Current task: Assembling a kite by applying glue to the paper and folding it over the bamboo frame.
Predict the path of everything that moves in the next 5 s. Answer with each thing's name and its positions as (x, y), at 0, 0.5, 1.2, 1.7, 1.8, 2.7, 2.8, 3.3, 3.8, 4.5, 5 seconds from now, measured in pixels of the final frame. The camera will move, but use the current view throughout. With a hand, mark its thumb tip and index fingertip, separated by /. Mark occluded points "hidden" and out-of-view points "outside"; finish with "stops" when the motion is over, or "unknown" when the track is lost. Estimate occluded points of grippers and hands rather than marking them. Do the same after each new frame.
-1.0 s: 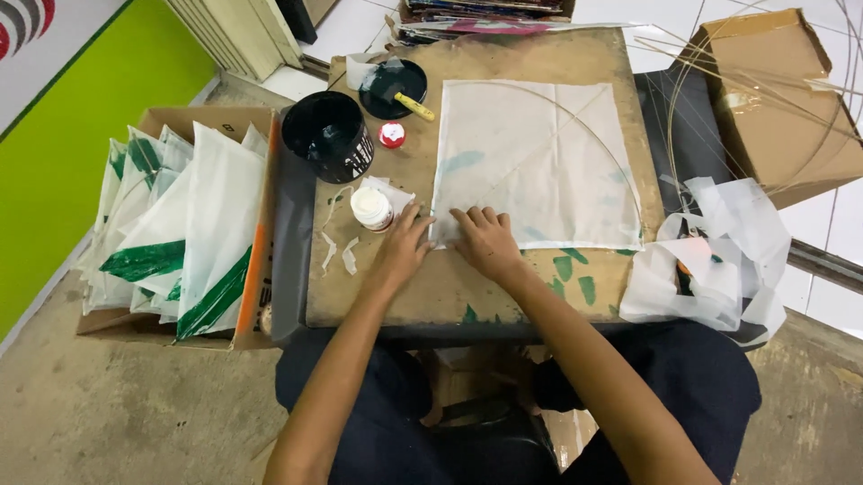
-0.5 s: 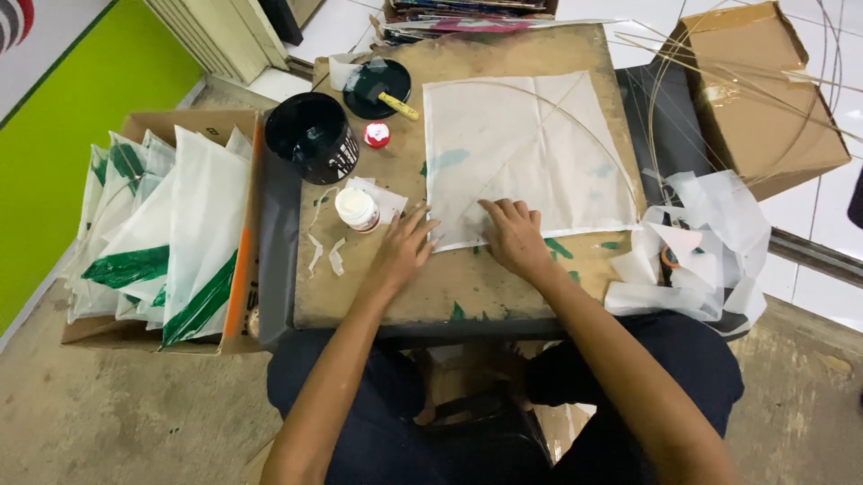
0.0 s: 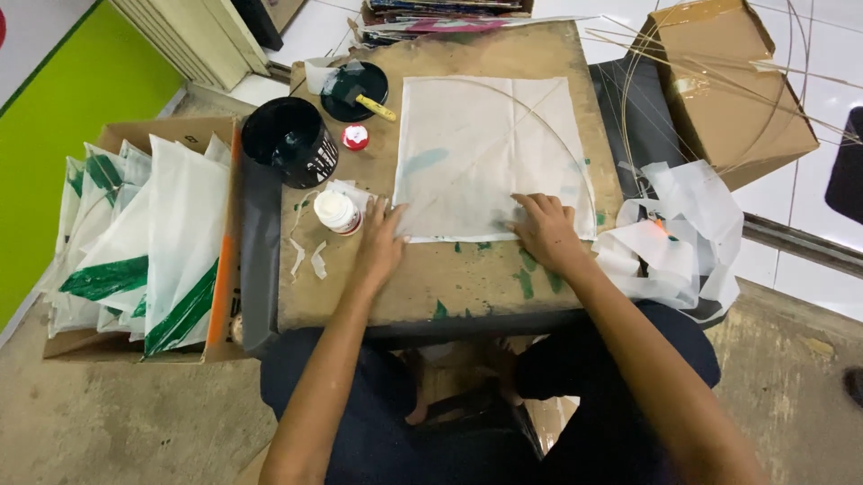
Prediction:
small whitish pressing pad: (518, 213) (488, 218) (494, 213) (517, 211) (522, 211) (565, 207) (563, 211) hidden hidden (581, 205) (623, 185)
left hand: (406, 239)/(405, 206) (451, 231)/(443, 201) (462, 235)/(438, 198) (462, 224)/(439, 181) (481, 223)/(456, 182) (473, 216)/(450, 178) (491, 223)/(466, 181) (524, 231)/(496, 187) (537, 230)/(506, 186) (544, 224)/(508, 186) (548, 237)/(521, 192)
right hand: (512, 226)/(513, 197) (494, 235)/(485, 207) (494, 233)/(494, 196) (516, 230)/(527, 189) (510, 227)/(522, 188) (556, 219)/(558, 187) (551, 227)/(553, 192) (535, 234)/(548, 193) (548, 235)/(562, 189) (580, 213)/(582, 188) (614, 189)/(617, 172)

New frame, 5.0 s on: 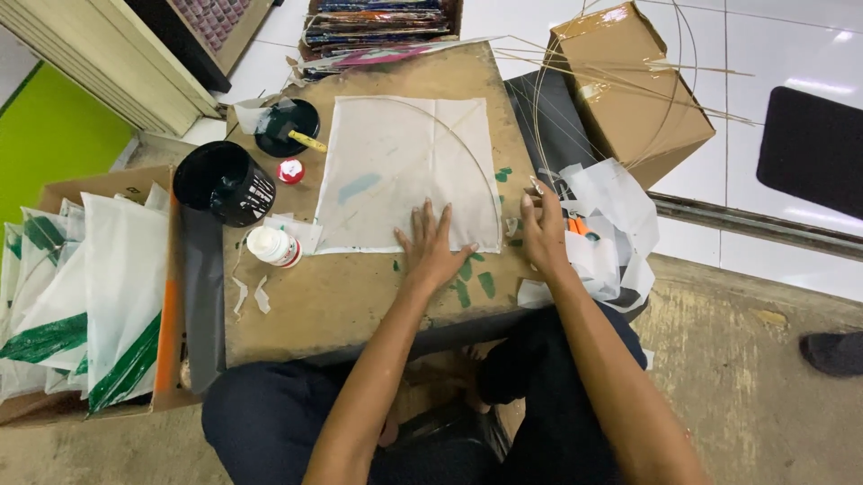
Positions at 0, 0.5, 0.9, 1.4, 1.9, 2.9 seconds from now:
white paper kite with bamboo frame: (409, 174) (433, 171) (434, 170) (422, 165) (427, 166) (433, 172)
small whitish pressing pad: (535, 190) (543, 184) (536, 185) (523, 187) (519, 193) (443, 210)
left hand: (475, 246)/(447, 207) (457, 267)/(448, 207) (459, 244)/(442, 201) (451, 250)/(429, 210) (460, 250)/(437, 215) (366, 236)/(352, 209)
right hand: (526, 195)/(530, 178) (530, 192)/(537, 173) (525, 193)/(530, 173) (512, 198)/(517, 177) (507, 201)/(514, 179) (436, 220)/(433, 196)

